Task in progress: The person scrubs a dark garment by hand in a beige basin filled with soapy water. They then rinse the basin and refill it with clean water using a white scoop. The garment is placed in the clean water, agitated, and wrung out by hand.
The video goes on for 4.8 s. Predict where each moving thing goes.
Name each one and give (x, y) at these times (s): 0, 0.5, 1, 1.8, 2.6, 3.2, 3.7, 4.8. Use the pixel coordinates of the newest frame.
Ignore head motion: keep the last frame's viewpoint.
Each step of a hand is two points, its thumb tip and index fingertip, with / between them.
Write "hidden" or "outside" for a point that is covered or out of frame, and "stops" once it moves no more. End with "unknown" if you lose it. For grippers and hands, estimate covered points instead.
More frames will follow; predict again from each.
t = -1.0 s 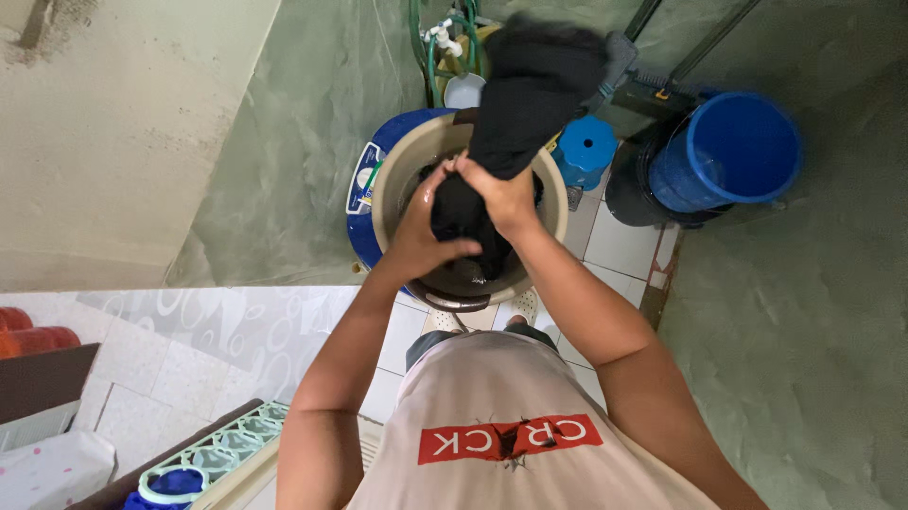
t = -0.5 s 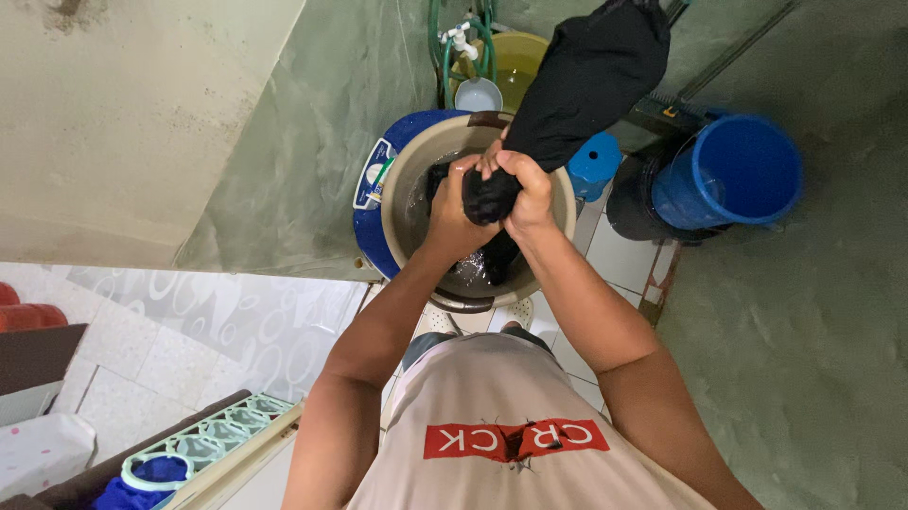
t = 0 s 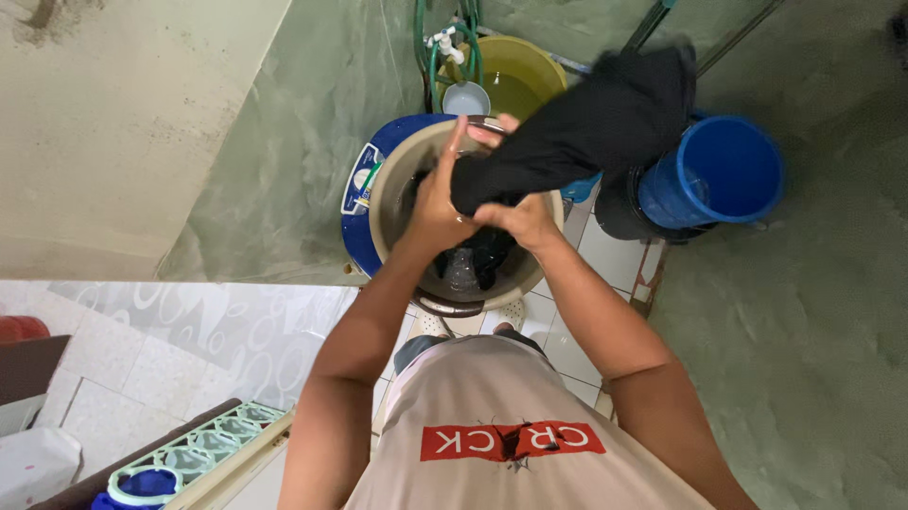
black garment: (567, 139) (527, 166) (530, 157) (523, 148) (535, 149) (528, 162) (501, 194) (472, 169)
left hand: (500, 202)/(457, 117) (494, 242)/(429, 160) (453, 204)/(440, 164) (449, 210)/(469, 187) (493, 250)/(442, 170) (411, 152)/(421, 150) (443, 185)/(459, 191) (398, 185)/(416, 178)
right hand: (474, 209)/(493, 129) (482, 174)/(479, 145) (472, 169)/(492, 110) (489, 166)/(486, 133) (563, 92)/(544, 99) (488, 172)/(491, 133) (441, 251)/(431, 229) (410, 233)/(398, 206)

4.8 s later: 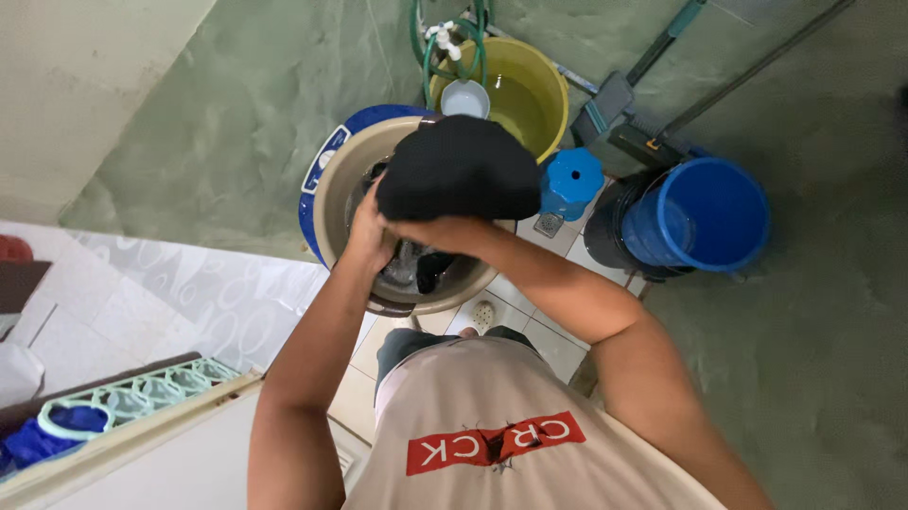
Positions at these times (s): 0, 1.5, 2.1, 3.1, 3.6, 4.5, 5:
black garment: (457, 173) (578, 170) (690, 203) (772, 221) (742, 224) (691, 217) (691, 217)
dark wet garment: (418, 266) (418, 266) (418, 266) (418, 266) (418, 266) (418, 266) (421, 211)
left hand: (381, 180)/(403, 175) (538, 176)/(555, 111) (693, 194)/(708, 137) (755, 243)/(764, 214) (744, 234)/(751, 205) (492, 214)/(485, 168) (441, 265)/(435, 199)
right hand: (385, 230)/(377, 201) (563, 296)/(578, 218) (642, 253)/(731, 201) (769, 233)/(793, 233) (738, 229)/(768, 222) (528, 185)/(524, 168) (437, 247)/(439, 203)

